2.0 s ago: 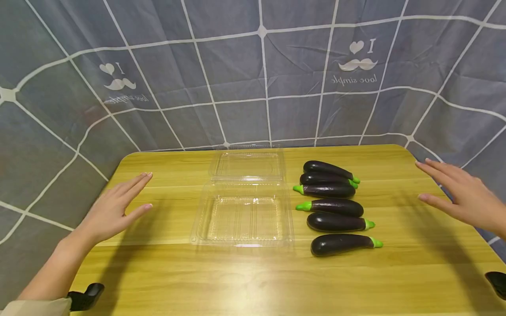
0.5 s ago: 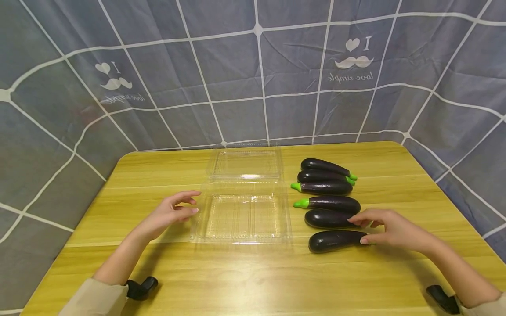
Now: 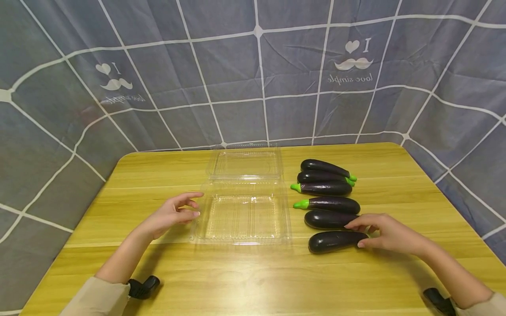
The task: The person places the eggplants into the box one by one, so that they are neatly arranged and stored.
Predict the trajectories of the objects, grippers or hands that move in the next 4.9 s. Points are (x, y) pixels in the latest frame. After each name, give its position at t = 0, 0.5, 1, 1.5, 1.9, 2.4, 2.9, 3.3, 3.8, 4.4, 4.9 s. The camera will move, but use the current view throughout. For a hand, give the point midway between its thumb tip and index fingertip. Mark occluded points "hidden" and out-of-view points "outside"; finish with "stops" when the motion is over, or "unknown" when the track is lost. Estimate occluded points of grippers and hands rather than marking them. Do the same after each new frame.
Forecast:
dark purple eggplant: (342, 241) (341, 238) (339, 238) (336, 227) (328, 219) (314, 207) (288, 201) (271, 197) (254, 196) (243, 197) (239, 198)
right hand: (349, 238) (349, 239) (347, 238) (345, 229) (337, 220) (323, 208) (297, 201) (280, 198) (263, 197) (249, 197) (243, 199)

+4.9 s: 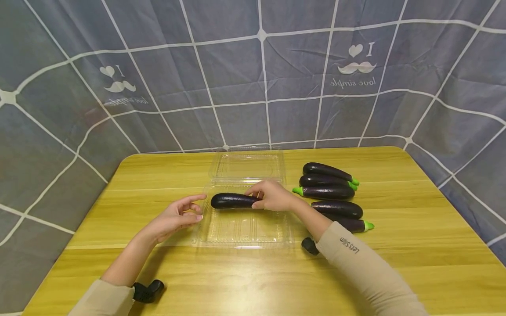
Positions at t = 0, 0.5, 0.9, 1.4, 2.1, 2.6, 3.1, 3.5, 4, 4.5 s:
right hand: (245, 202) (244, 203) (245, 202) (246, 201) (269, 193) (294, 197) (321, 211) (337, 217) (349, 220) (348, 221)

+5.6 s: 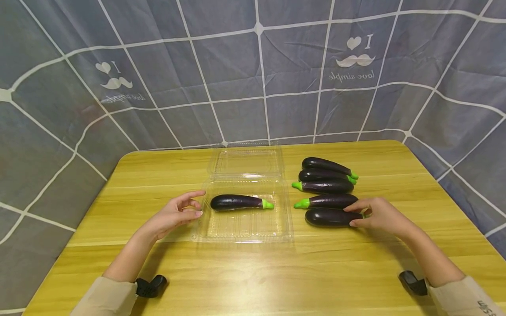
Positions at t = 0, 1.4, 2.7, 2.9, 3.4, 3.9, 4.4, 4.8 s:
dark purple eggplant: (337, 217) (315, 207) (261, 207) (256, 209) (243, 214) stops
right hand: (345, 219) (323, 209) (267, 208) (261, 209) (248, 213) stops

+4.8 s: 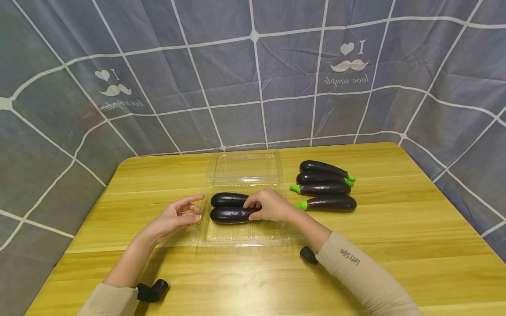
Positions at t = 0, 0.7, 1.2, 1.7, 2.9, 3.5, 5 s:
right hand: (243, 215) (266, 200) (312, 194) (339, 195) (344, 199) stops

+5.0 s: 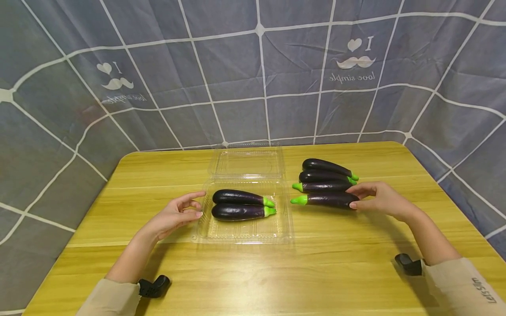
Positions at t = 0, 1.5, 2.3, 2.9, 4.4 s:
dark purple eggplant: (327, 200) (306, 197) (277, 202) (262, 205) (242, 223)
right hand: (347, 199) (327, 194) (297, 198) (281, 200) (257, 219)

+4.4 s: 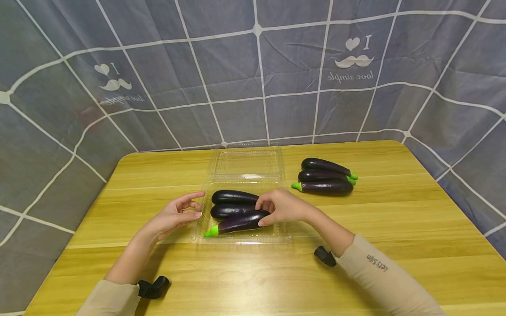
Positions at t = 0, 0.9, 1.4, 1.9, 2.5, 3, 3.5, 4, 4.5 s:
right hand: (255, 219) (255, 218) (262, 207) (289, 201) (318, 196) (335, 188) (345, 183) (343, 180) (341, 181)

